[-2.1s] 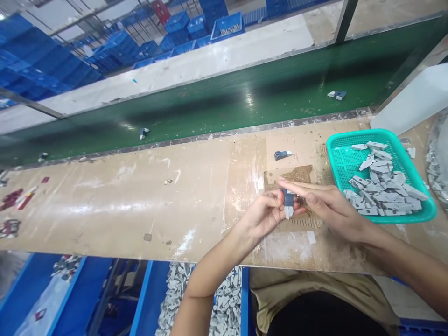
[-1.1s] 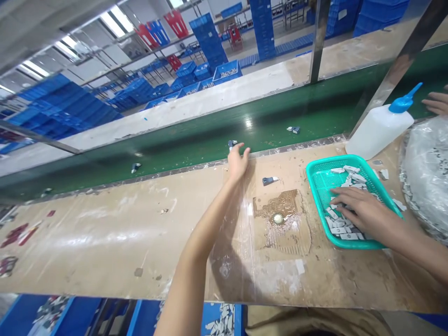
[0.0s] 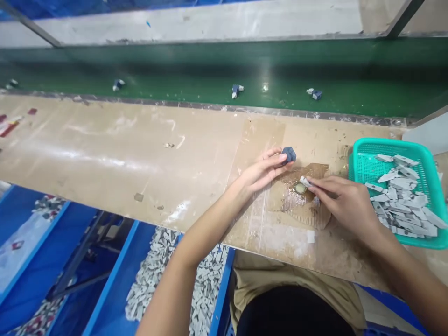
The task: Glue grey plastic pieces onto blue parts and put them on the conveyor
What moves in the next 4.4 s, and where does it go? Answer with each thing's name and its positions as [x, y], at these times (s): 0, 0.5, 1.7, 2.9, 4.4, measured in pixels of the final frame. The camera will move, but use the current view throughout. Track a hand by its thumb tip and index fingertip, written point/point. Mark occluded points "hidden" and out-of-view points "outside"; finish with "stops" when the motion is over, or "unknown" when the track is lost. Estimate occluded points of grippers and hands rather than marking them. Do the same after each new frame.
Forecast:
blue plastic part: [288, 155] [284, 150] [300, 173] [311, 180] [223, 88]
small grey plastic piece: [305, 181] [283, 187] [295, 168] [313, 173] hidden
left hand: [286, 157]/[284, 151] [285, 153]/[291, 147] [305, 182]/[304, 172] [316, 192]/[310, 178] [232, 91]/[231, 87]
right hand: [312, 186]/[304, 182] [306, 192]/[297, 190] [331, 181]/[329, 168] [320, 185]/[305, 181] [399, 167]/[376, 160]

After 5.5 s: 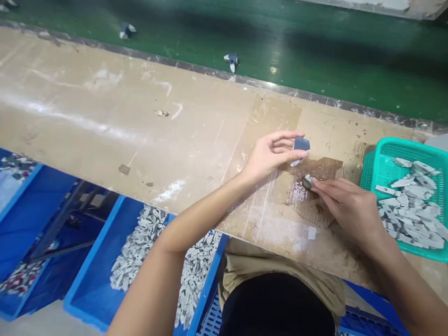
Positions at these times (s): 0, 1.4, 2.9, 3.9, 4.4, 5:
blue plastic part: [301, 146] [318, 184] [268, 155] [260, 71] stops
blue plastic part: hidden [440, 94] [440, 94] [440, 94] [376, 77] [305, 137]
small grey plastic piece: [309, 179] [326, 182] [266, 146] [266, 69] stops
small grey plastic piece: hidden hidden hidden [398, 192] [400, 189] [313, 183]
left hand: [312, 157]/[304, 137] [322, 198]/[324, 181] [310, 158]/[298, 147] [339, 76]/[340, 62] [343, 86]/[353, 78] [304, 142]/[301, 134]
right hand: [316, 190]/[308, 186] [338, 190]/[339, 180] [367, 209]/[358, 208] [411, 196]/[385, 178] [404, 197]/[388, 192] [327, 190]/[313, 185]

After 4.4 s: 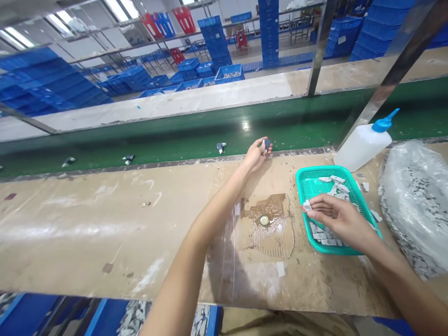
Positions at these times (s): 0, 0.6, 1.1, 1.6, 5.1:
blue plastic part: [266, 145] [215, 204] [223, 205] [219, 208] [190, 171]
small grey plastic piece: [307, 205] [200, 244] [206, 240] [204, 234] [195, 170]
left hand: [264, 145]/[269, 139] [235, 197]/[240, 188] [242, 195]/[243, 190] [245, 199]/[243, 194] [197, 327]/[199, 311]
right hand: [306, 211]/[307, 209] [269, 223]/[261, 223] [269, 225]/[260, 222] [271, 222]/[256, 217] [325, 186]/[323, 171]

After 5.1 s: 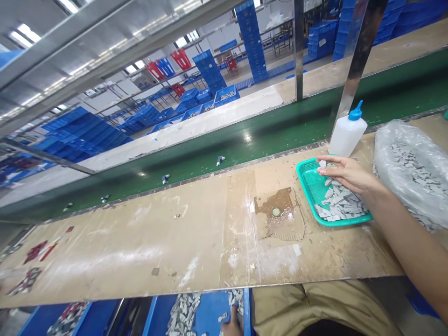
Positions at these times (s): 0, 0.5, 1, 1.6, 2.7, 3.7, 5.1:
blue plastic part: hidden hidden hidden [307, 137] [307, 137] [307, 137] [260, 175]
small grey plastic piece: [323, 164] [328, 160] [337, 154] [351, 146] [292, 192] [347, 152] [284, 200]
handful of grey plastic pieces: [225, 316] [223, 327] outside [330, 180] hidden hidden hidden
left hand: [235, 320]/[234, 307] [225, 320]/[226, 327] [177, 306]/[191, 310] [335, 185]/[329, 170] [240, 284]/[240, 283] [331, 186]/[325, 200] [254, 174]/[252, 173]
right hand: [319, 170]/[316, 158] [326, 153]/[324, 162] [335, 146]/[332, 154] [345, 143]/[344, 143] [293, 194]/[293, 192] [342, 157]/[347, 150] [288, 200]/[284, 200]

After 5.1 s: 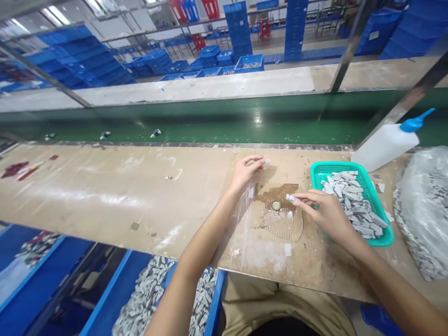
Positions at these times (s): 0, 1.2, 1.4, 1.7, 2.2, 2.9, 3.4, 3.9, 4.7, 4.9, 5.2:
blue plastic part: [264, 162] [275, 158] [279, 161] [281, 166] [298, 190] [298, 194] [295, 197] [294, 209] [247, 159] [242, 133] [235, 129]
small grey plastic piece: [290, 198] [299, 192] [297, 195] [296, 196] [306, 188] [301, 191] [297, 194] [303, 201] [250, 155] [246, 130] [239, 127]
left hand: [264, 160]/[262, 159] [253, 171]/[259, 164] [258, 176]/[261, 169] [263, 181]/[263, 173] [278, 203]/[280, 189] [284, 201]/[282, 190] [287, 203]/[284, 191] [282, 197]/[289, 201] [267, 153]/[264, 154] [256, 130]/[250, 128] [278, 135]/[271, 130]
right hand: [296, 199]/[290, 198] [282, 205]/[272, 199] [282, 204]/[272, 200] [282, 205]/[269, 202] [291, 197]/[279, 189] [288, 200]/[276, 193] [290, 199]/[278, 194] [289, 202]/[275, 188] [339, 182]/[329, 170] [327, 195]/[318, 193] [332, 183]/[326, 182]

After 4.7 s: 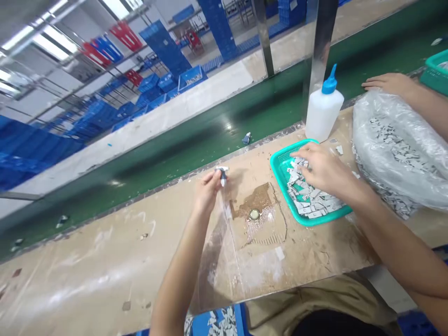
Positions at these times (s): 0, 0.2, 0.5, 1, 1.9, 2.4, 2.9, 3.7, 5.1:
blue plastic part: [222, 175] [207, 151] [199, 150] stops
blue plastic part: [246, 138] [246, 138] [240, 140] [233, 163] [210, 223] [207, 212] [211, 207] [217, 206] [249, 214]
small grey plastic piece: [224, 169] [210, 146] [201, 147] stops
small grey plastic piece: hidden hidden [290, 172] [282, 176] [251, 201] [248, 215] [245, 219] [244, 218] [242, 214]
left hand: [222, 170]/[222, 170] [208, 148]/[203, 148] [233, 142]/[225, 140] [238, 165]/[230, 154] [229, 212]/[236, 201] [221, 202]/[228, 196] [222, 199]/[226, 196] [227, 204]/[227, 197] [239, 222]/[245, 215]
right hand: [297, 168]/[285, 160] [296, 183]/[287, 184] [291, 172]/[286, 173] [284, 176]/[279, 171] [253, 202]/[252, 198] [254, 219]/[246, 217] [251, 221]/[245, 222] [254, 219]/[240, 220] [246, 219]/[233, 207]

